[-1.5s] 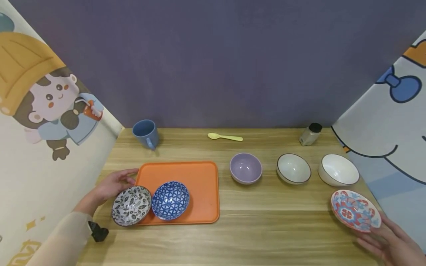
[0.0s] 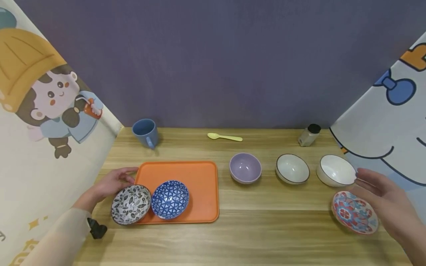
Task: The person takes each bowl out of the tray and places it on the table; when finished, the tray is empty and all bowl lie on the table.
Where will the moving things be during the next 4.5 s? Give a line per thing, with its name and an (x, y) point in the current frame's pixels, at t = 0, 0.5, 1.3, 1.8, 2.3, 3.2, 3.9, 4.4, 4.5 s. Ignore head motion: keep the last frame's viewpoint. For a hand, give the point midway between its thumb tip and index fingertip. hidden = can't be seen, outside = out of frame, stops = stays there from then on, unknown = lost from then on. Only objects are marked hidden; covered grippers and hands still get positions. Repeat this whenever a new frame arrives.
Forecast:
blue geometric patterned bowl: (170, 199) (170, 199) (170, 199) (170, 199) (170, 200) (170, 200) (179, 190) (204, 183) (210, 180)
right hand: (357, 177) (259, 171) (196, 191) (187, 194) (184, 195) (183, 195) (193, 187) (220, 179) (227, 177)

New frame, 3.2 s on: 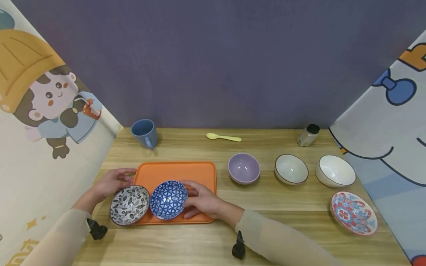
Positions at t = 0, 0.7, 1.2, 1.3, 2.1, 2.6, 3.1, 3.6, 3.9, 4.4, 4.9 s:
blue geometric patterned bowl: (168, 200) (178, 191) (202, 184) (209, 181) (268, 179) (295, 197) (298, 209) (299, 211) (302, 210) stops
right hand: (181, 195) (191, 187) (218, 180) (225, 178) (286, 180) (314, 198) (319, 213) (320, 216) stops

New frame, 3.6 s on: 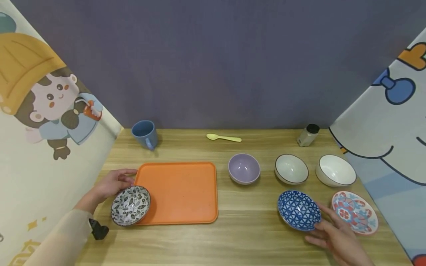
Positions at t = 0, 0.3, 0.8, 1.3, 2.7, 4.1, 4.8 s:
right hand: (321, 216) (323, 216) (321, 216) (323, 214) (220, 180) (145, 199) (142, 200)

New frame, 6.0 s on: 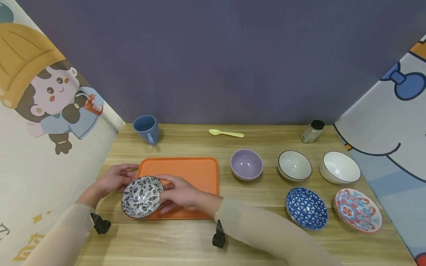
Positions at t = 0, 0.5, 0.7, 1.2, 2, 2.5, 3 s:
black and white leaf patterned bowl: (142, 197) (165, 186) (179, 183) (210, 183) (246, 197) (246, 204) (246, 206)
right hand: (155, 190) (180, 180) (194, 177) (226, 178) (262, 197) (264, 203) (265, 205)

